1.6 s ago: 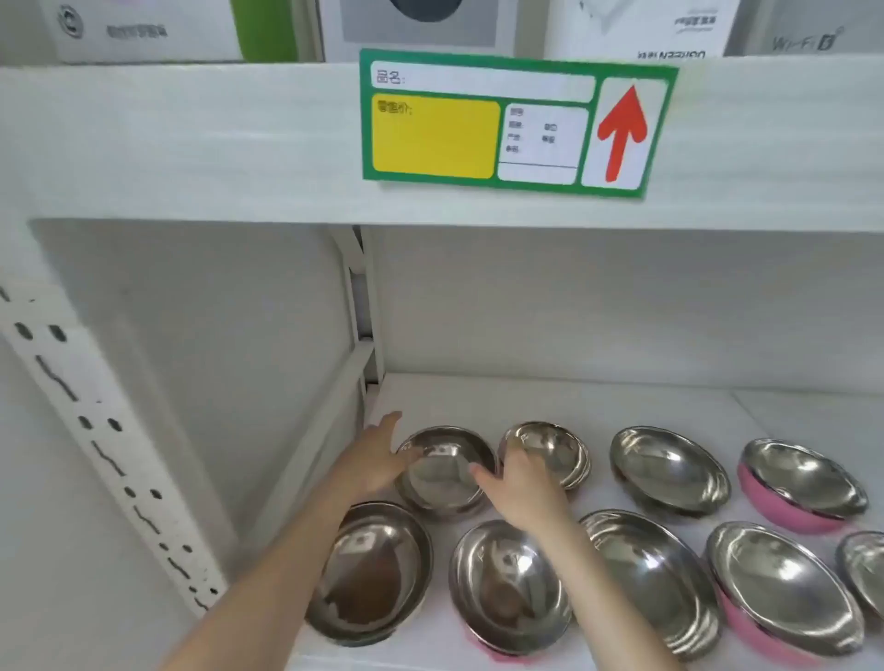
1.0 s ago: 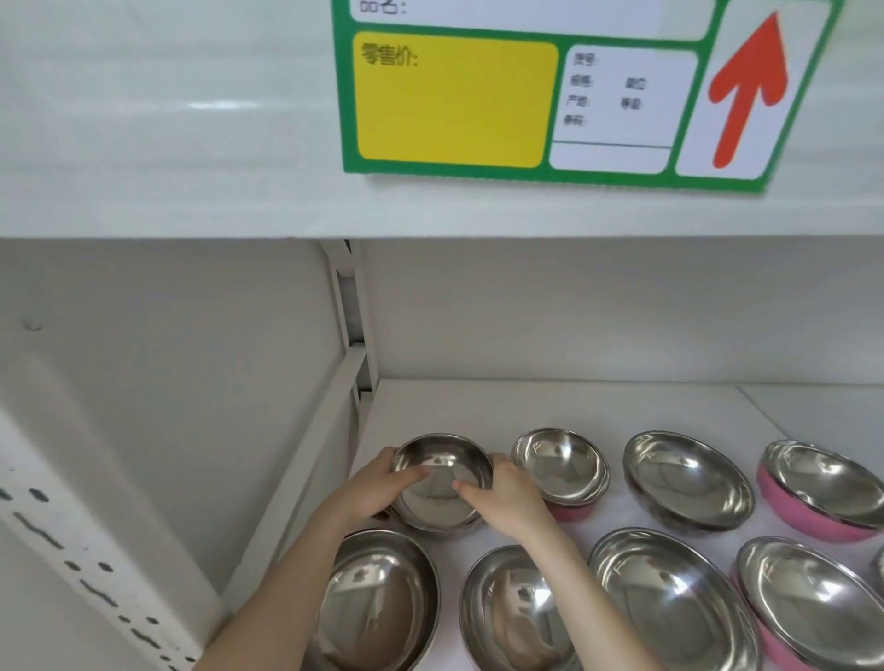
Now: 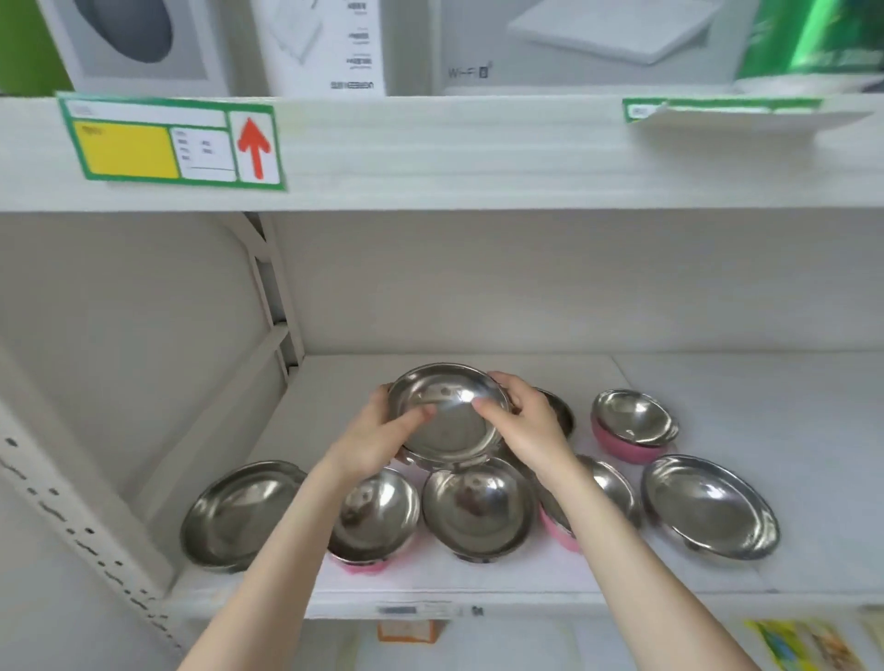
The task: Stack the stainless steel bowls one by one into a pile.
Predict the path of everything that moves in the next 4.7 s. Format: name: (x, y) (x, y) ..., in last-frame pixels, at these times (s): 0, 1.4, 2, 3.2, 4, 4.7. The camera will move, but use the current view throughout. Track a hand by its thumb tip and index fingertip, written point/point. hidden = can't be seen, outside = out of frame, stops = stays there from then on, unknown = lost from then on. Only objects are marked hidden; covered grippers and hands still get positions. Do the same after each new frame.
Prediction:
stainless steel bowl: (449, 414) (704, 495) (714, 492) stops
stainless steel bowl: (242, 515) (242, 515) (242, 515) (242, 515) (244, 515) (273, 480)
left hand: (430, 403)/(411, 392) (723, 497)/(659, 494) (728, 510)/(659, 488) (341, 498)/(310, 447) (242, 520)/(186, 492) (264, 485)/(237, 451)
right hand: (472, 398)/(479, 375) (744, 468)/(726, 447) (772, 477)/(767, 439) (435, 476)/(471, 415) (280, 488)/(316, 479) (312, 452)/(334, 438)

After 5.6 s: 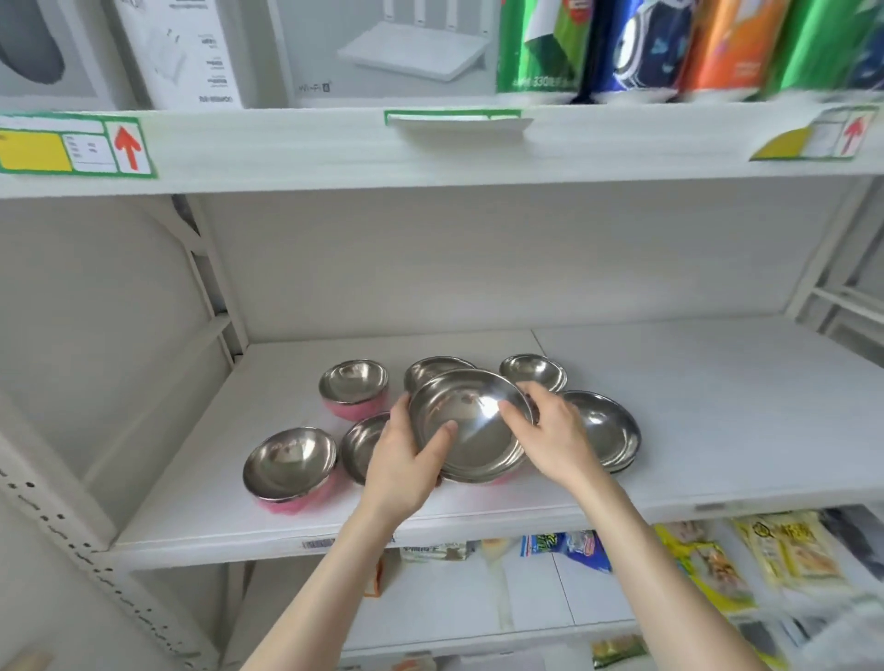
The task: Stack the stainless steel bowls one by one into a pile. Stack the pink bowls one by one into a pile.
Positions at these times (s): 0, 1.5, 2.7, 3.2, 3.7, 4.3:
stainless steel bowl: (471, 423) (588, 421) stops
stainless steel bowl: (435, 369) (435, 369) (435, 369) (435, 369) (445, 385) (445, 379)
left hand: (452, 418)/(411, 382) (578, 425)/(539, 419) (364, 434)/(344, 380) (417, 368)/(396, 333) (433, 370)/(408, 364) (435, 365)/(414, 369)
right hand: (501, 400)/(508, 386) (617, 412)/(629, 401) (442, 406)/(479, 361) (445, 371)/(477, 350) (456, 378)/(469, 375) (457, 368)/(468, 361)

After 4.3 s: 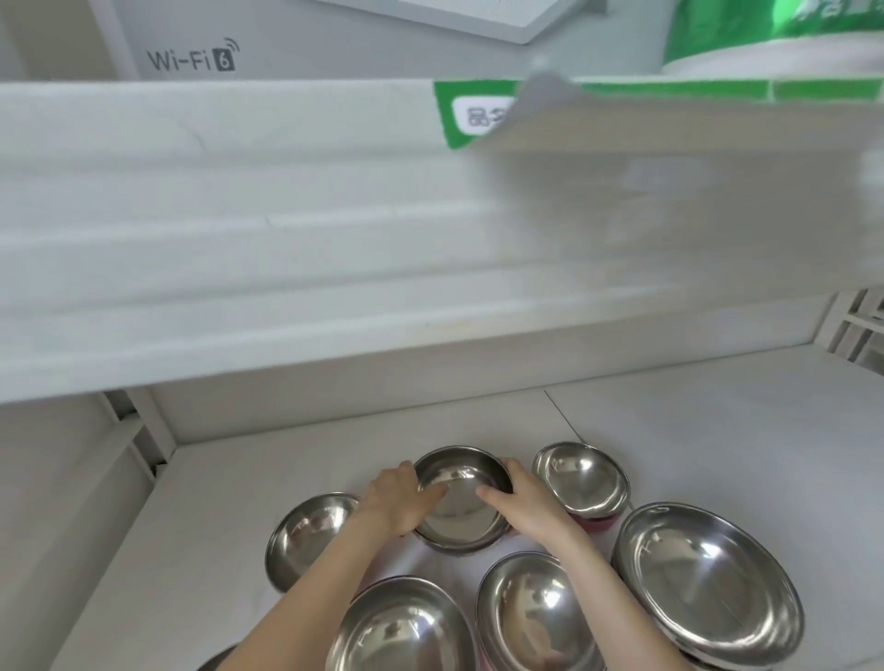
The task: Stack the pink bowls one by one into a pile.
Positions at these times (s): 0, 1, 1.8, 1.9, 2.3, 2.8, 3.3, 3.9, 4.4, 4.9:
stainless steel bowl: (460, 498) (615, 546) (703, 556) (697, 561) (702, 567) (717, 568) stops
stainless steel bowl: (403, 632) (403, 632) (403, 632) (403, 632) (403, 632) (403, 632) (403, 632) (403, 632) (399, 659) (412, 638)
left hand: (444, 480)/(411, 480) (584, 531)/(528, 496) (700, 557)/(619, 525) (695, 559)/(612, 531) (702, 580)/(612, 546) outside outside outside/(319, 619) (364, 669)/(332, 606) (367, 666)/(334, 589)
right hand: (478, 485)/(487, 465) (656, 507)/(643, 493) (731, 517)/(703, 508) (722, 521)/(697, 514) (736, 541)/(713, 499) outside/(807, 592) outside outside outside (457, 663)/(483, 651)

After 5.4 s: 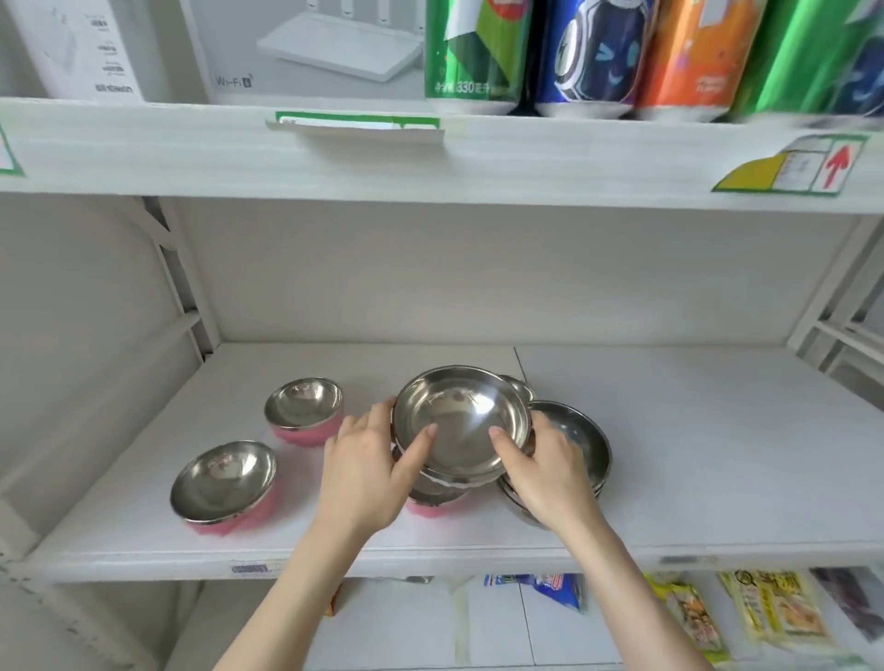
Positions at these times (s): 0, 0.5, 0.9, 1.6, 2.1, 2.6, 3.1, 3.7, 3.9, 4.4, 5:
stainless steel bowl: (460, 425) (562, 423) (553, 439) stops
pink bowl with steel lining: (305, 410) (305, 410) (305, 410) (305, 410) (305, 410) (305, 410) (305, 410) (307, 406) (312, 394) (367, 385) (427, 443)
left hand: (431, 425)/(404, 402) (554, 427)/(504, 401) (552, 444)/(497, 417) (554, 458)/(492, 426) (427, 540)/(383, 471) (263, 490)/(239, 438) (282, 397)/(264, 371) (292, 400)/(292, 413) (297, 386)/(294, 395) (350, 379)/(342, 378) (416, 425)/(397, 435)
right hand: (494, 424)/(510, 427) (599, 421)/(603, 432) (591, 435)/(591, 445) (595, 438)/(608, 417) (503, 513)/(536, 433) (327, 468)/(371, 402) (322, 393)/(362, 370) (323, 398)/(330, 402) (328, 385)/(338, 389) (386, 375)/(396, 377) (441, 433)/(468, 419)

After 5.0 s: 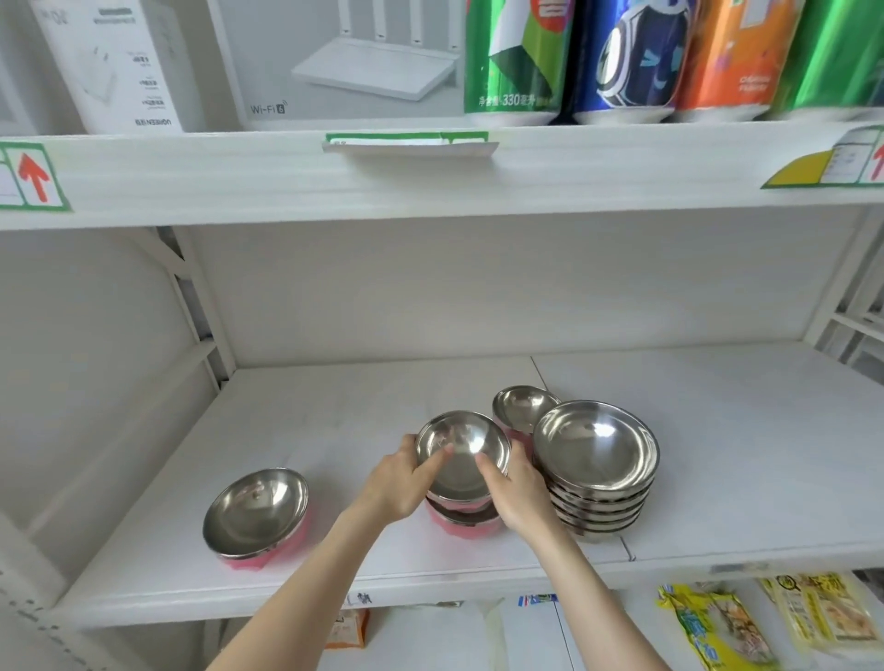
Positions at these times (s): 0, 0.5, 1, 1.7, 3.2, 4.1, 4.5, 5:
pink bowl with steel lining: (461, 459) (468, 475) (462, 499) stops
pink bowl with steel lining: (257, 517) (257, 517) (257, 517) (257, 517) (314, 487) (469, 453) (474, 461) (476, 460)
left hand: (451, 442)/(429, 453) (455, 458)/(428, 479) (397, 491)/(368, 452) (225, 509)/(210, 465) (272, 477)/(288, 480) (433, 425)/(442, 446) (443, 436)/(434, 469) (443, 494)/(414, 443)
right hand: (476, 449)/(500, 433) (485, 461)/(504, 466) (453, 494)/(494, 449) (280, 505)/(333, 455) (324, 481)/(336, 454) (489, 443)/(497, 426) (494, 447)/(502, 454) (494, 511)/(531, 466)

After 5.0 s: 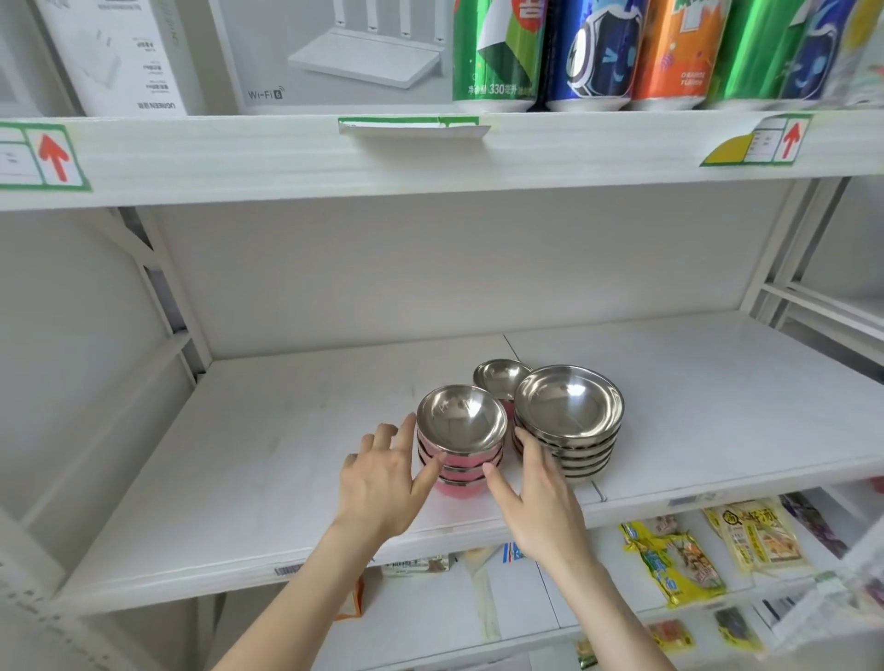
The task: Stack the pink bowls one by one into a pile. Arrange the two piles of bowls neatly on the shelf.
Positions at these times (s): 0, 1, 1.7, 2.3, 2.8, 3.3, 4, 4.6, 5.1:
pink bowl with steel lining: (500, 379) (500, 379) (500, 379) (505, 379) (504, 346) (485, 319) (458, 394) (461, 407) (460, 406)
left hand: (439, 452)/(408, 411) (499, 332)/(467, 287) (484, 358)/(459, 337) (497, 367)/(483, 383) (493, 334)/(483, 343) (471, 303)/(461, 306) (444, 372)/(432, 379) (449, 394)/(432, 390) (447, 421)/(420, 409)
right hand: (486, 461)/(516, 421) (528, 327)/(551, 279) (518, 350)/(527, 324) (522, 374)/(524, 378) (520, 335)/(521, 340) (505, 300)/(502, 299) (477, 368)/(483, 377) (472, 403)/(492, 397) (479, 418)/(509, 385)

